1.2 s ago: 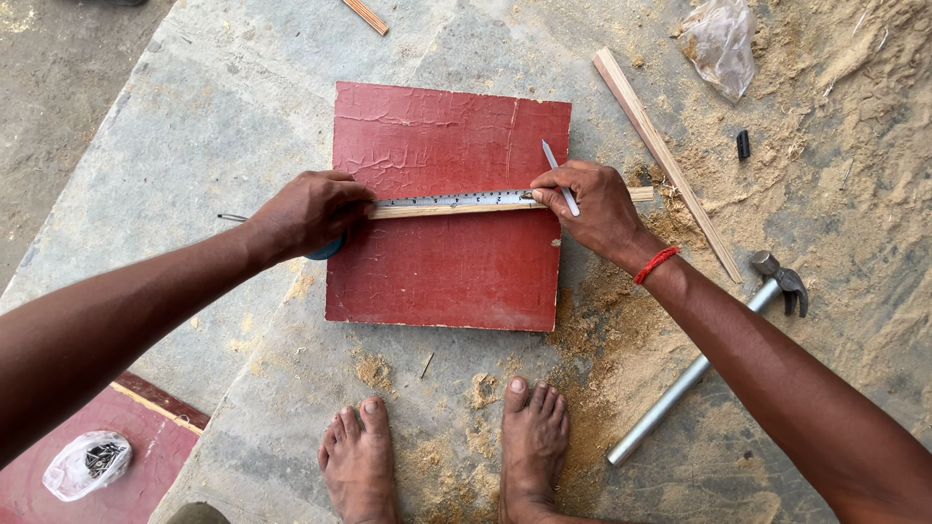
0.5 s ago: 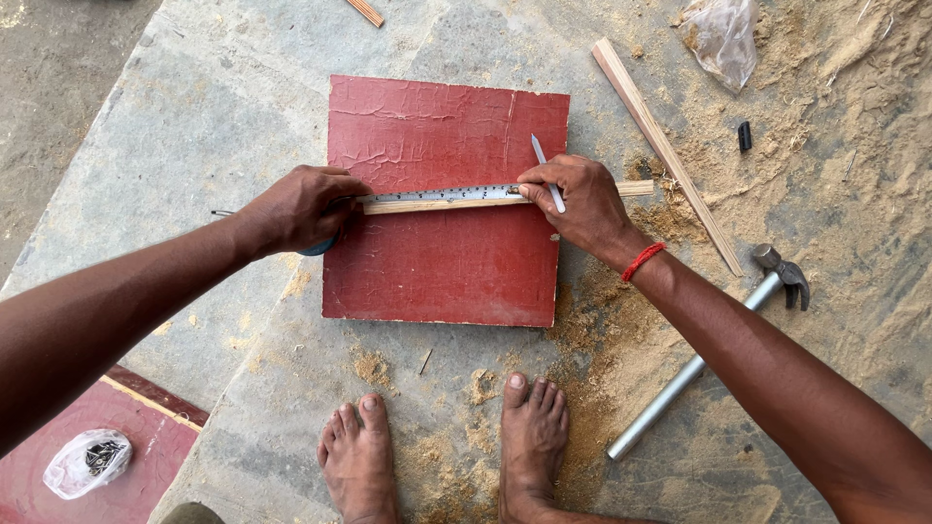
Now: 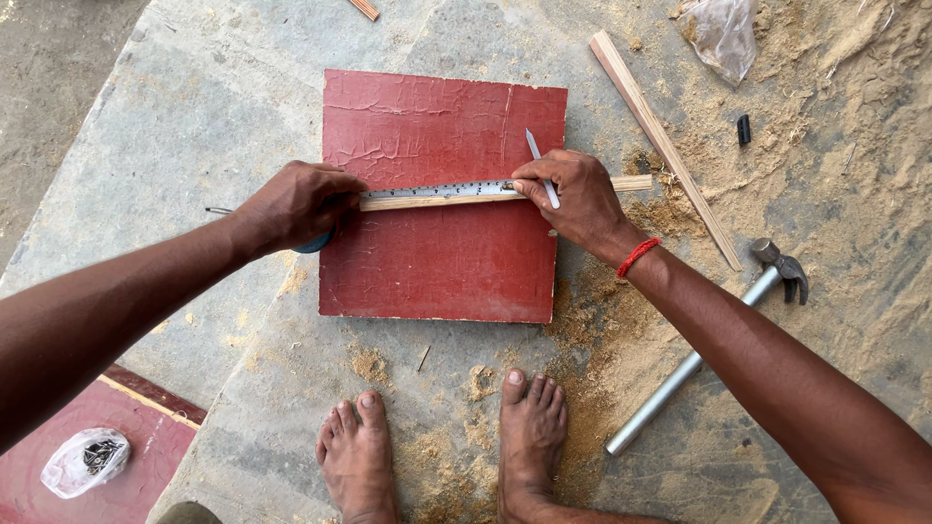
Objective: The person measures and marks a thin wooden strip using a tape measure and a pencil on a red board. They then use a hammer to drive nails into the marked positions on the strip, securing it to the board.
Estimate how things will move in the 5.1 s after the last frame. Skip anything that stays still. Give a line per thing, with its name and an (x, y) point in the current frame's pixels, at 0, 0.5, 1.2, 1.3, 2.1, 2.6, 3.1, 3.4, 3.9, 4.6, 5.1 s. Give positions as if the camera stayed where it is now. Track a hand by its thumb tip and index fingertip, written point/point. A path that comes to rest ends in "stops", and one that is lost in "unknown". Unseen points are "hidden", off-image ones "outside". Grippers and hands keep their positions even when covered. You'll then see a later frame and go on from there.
white and blue pen: (542, 169) (539, 167) (537, 168) (537, 169) (576, 168) (580, 188) (567, 199) (564, 200) (563, 195) (562, 201) (609, 230)
right hand: (518, 188)/(518, 183) (515, 188)/(516, 183) (513, 190)/(513, 184) (510, 191)/(512, 184) (577, 164)/(552, 156) (551, 188)/(542, 187) (540, 195)/(531, 190) (537, 194)/(527, 189) (535, 192)/(527, 188) (536, 196)/(525, 196) (505, 376)/(469, 381)

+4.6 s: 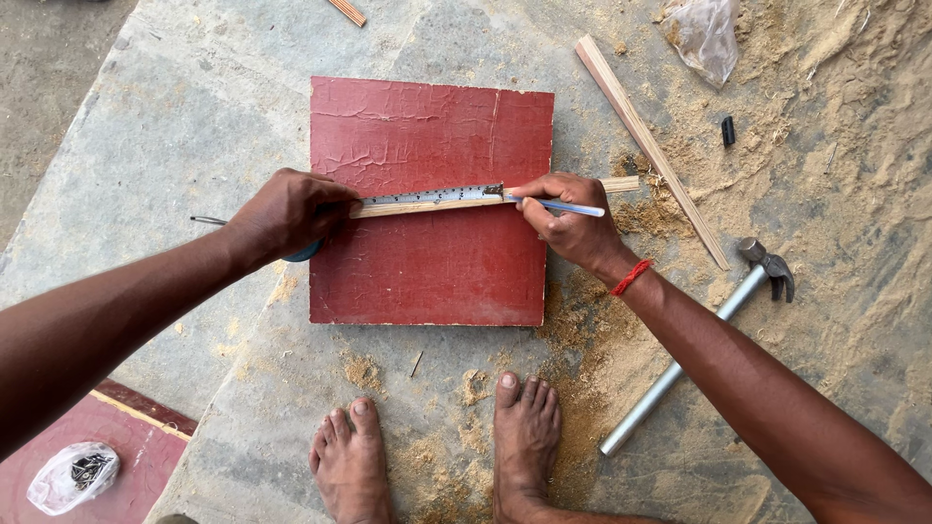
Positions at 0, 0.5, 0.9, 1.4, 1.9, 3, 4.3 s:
white and blue pen: (555, 205) (603, 238) (718, 318) (547, 191) (599, 166) (535, 172) (547, 180)
right hand: (529, 202)/(518, 202) (503, 389)/(467, 395) (656, 367)/(620, 369) (513, 202)/(508, 178) (554, 145)/(534, 146) (505, 201)/(495, 166) (519, 199)/(512, 182)

